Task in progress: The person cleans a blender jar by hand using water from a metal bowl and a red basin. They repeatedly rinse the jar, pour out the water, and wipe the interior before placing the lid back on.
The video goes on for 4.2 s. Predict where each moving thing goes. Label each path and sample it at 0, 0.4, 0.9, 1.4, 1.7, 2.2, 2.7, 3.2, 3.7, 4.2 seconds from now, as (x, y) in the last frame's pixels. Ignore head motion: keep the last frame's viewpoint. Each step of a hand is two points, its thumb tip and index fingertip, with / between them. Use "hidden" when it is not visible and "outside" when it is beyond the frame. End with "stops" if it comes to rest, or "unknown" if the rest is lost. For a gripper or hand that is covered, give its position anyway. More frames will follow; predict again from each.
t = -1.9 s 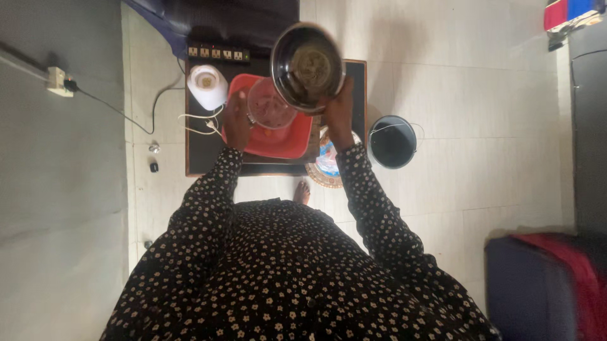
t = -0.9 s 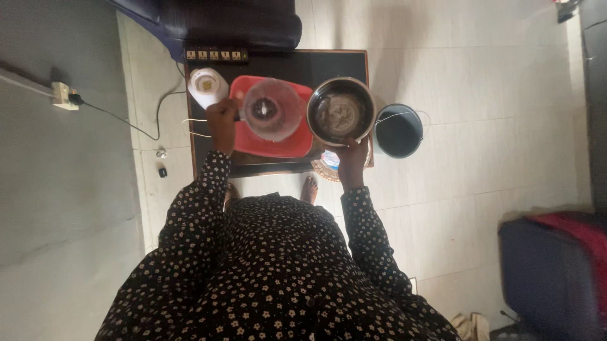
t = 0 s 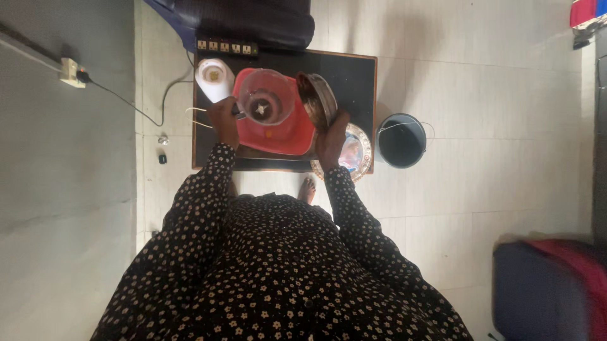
clear blender jar: (264, 100) (272, 98) (274, 99) (266, 103) (268, 103) (273, 103) (272, 104) (271, 98) (279, 75) (279, 80)
metal bowl: (318, 101) (313, 66) (297, 73) (308, 73) (303, 72) (344, 87) (346, 114) (365, 137) (347, 111) (340, 101)
left hand: (233, 100)/(239, 105) (247, 96)/(247, 101) (266, 83)/(264, 68) (258, 78)/(254, 63) (258, 87)/(254, 66) (262, 91)/(258, 65) (258, 96)/(259, 67) (256, 87)/(257, 61) (266, 69)/(266, 46) (264, 72)/(269, 47)
right hand: (322, 121)/(338, 111) (316, 105)/(339, 84) (302, 99)/(319, 84) (312, 105)/(335, 87) (311, 100)/(337, 79) (335, 109)/(352, 101) (349, 131)/(360, 130) (354, 141)/(362, 137) (342, 111)/(344, 108) (339, 103)/(338, 102)

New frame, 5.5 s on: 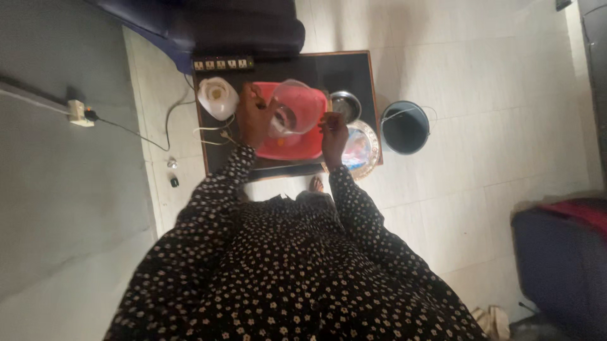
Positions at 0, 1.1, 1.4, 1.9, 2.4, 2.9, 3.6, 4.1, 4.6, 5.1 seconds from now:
clear blender jar: (289, 110) (284, 97) (275, 102) (255, 111) (261, 110) (264, 111) (273, 113) (276, 98) (282, 97) (286, 98)
left hand: (277, 99)/(259, 92) (288, 87)/(278, 72) (279, 84)/(272, 75) (270, 85)/(259, 78) (280, 100)/(274, 81) (296, 112)/(295, 97) (308, 122)/(306, 110) (300, 109)/(299, 90) (289, 106)/(281, 92) (282, 110)/(277, 96)
right hand: (324, 120)/(325, 114) (287, 150)/(286, 149) (288, 142)/(284, 135) (285, 133)/(282, 129) (290, 149)/(290, 146) (301, 147)/(301, 147) (335, 128)/(328, 124) (322, 120)/(312, 113) (334, 106)/(329, 98) (342, 108)/(332, 103)

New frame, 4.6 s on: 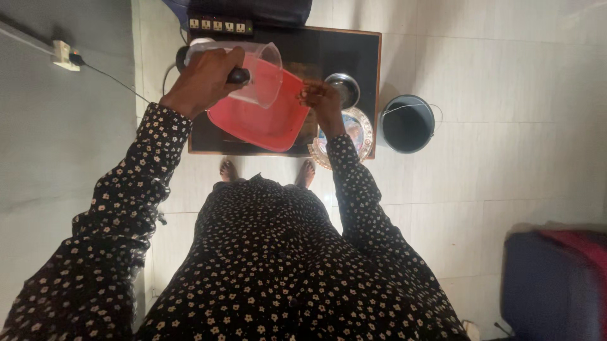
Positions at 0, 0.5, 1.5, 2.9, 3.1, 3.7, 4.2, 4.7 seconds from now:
clear blender jar: (235, 72) (239, 74) (255, 83) (262, 91) (263, 104) (241, 89) (254, 86) (252, 74)
left hand: (244, 84)/(234, 66) (235, 86)/(229, 70) (218, 86)/(218, 67) (261, 114)/(273, 115) (277, 143)/(280, 129) (206, 96)/(211, 97) (214, 88)/(217, 80) (219, 86)/(219, 88)
right hand: (309, 92)/(305, 82) (317, 95)/(308, 88) (305, 96)/(301, 86) (325, 115)/(316, 102) (328, 110)/(317, 99) (334, 102)/(325, 86) (315, 108)/(306, 97) (306, 108)/(301, 100)

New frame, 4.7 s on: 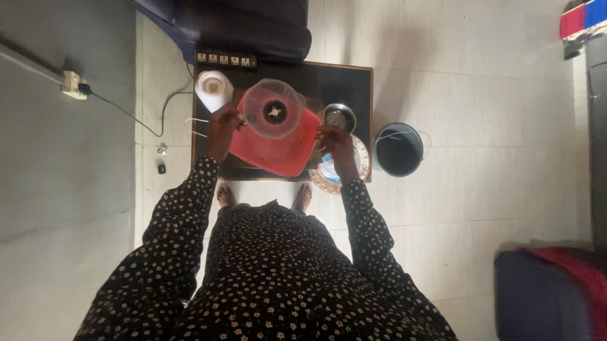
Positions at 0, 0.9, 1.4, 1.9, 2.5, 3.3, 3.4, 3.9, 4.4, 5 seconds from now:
clear blender jar: (272, 109) (261, 95) (240, 107) (252, 102) (273, 117) (270, 115) (268, 118) (270, 128) (281, 136) (287, 132)
left hand: (242, 120)/(241, 122) (271, 136)/(275, 122) (253, 151)/(263, 139) (262, 150)/(268, 139) (273, 138)/(282, 128) (289, 104)/(303, 87) (288, 106)/(301, 90) (299, 110)/(302, 99) (307, 116)/(316, 111) (236, 105)/(235, 99)
right hand: (324, 139)/(318, 131) (352, 143)/(348, 135) (337, 141)/(332, 131) (337, 138)/(333, 128) (344, 127)/(341, 120) (368, 133)/(363, 127) (368, 139)/(363, 135) (353, 143)/(346, 134) (355, 150)/(349, 138) (328, 118)/(322, 115)

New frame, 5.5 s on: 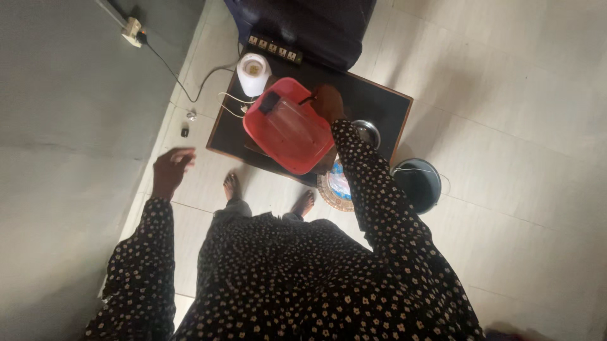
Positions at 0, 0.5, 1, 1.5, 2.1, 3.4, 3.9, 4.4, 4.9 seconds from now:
clear blender jar: (290, 121) (293, 109) (293, 129) (297, 126) (270, 103) (307, 85) (289, 84) (281, 95) (303, 110)
left hand: (191, 152)/(192, 149) (151, 207)/(158, 205) (164, 162)/(169, 159) (175, 188)/(180, 186) (280, 148)/(272, 139) (290, 125)/(286, 113) (280, 94)/(289, 75) (284, 85)/(290, 73) (283, 79)/(294, 68)
right hand: (310, 100)/(313, 95) (322, 109)/(322, 106) (320, 140)/(327, 146) (335, 136)/(335, 148) (276, 147)/(273, 147) (328, 97)/(334, 98) (317, 110)/(321, 110) (327, 130)/(324, 118) (343, 131)/(345, 127)

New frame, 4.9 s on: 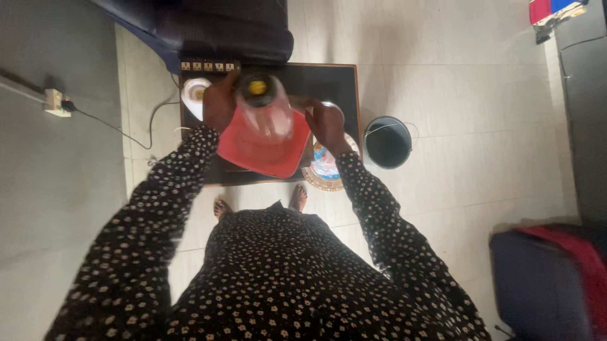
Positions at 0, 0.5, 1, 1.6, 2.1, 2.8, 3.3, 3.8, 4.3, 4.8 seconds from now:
clear blender jar: (264, 106) (238, 81) (229, 81) (246, 89) (249, 86) (270, 111) (263, 122) (251, 99) (266, 112) (260, 94)
left hand: (230, 86)/(236, 71) (214, 89)/(205, 77) (205, 97)/(200, 93) (224, 103)/(217, 99) (224, 103)/(216, 101) (240, 106)/(239, 100) (233, 102)/(235, 107) (221, 104)/(222, 105) (237, 89)/(238, 103) (232, 95)/(237, 100)
right hand: (306, 111)/(306, 106) (310, 116)/(308, 119) (328, 123)/(325, 124) (299, 134)/(298, 125) (322, 99)/(323, 95) (259, 116)/(291, 74) (254, 119)/(273, 84) (250, 123)/(279, 84) (266, 108)/(269, 76) (246, 111)/(285, 82)

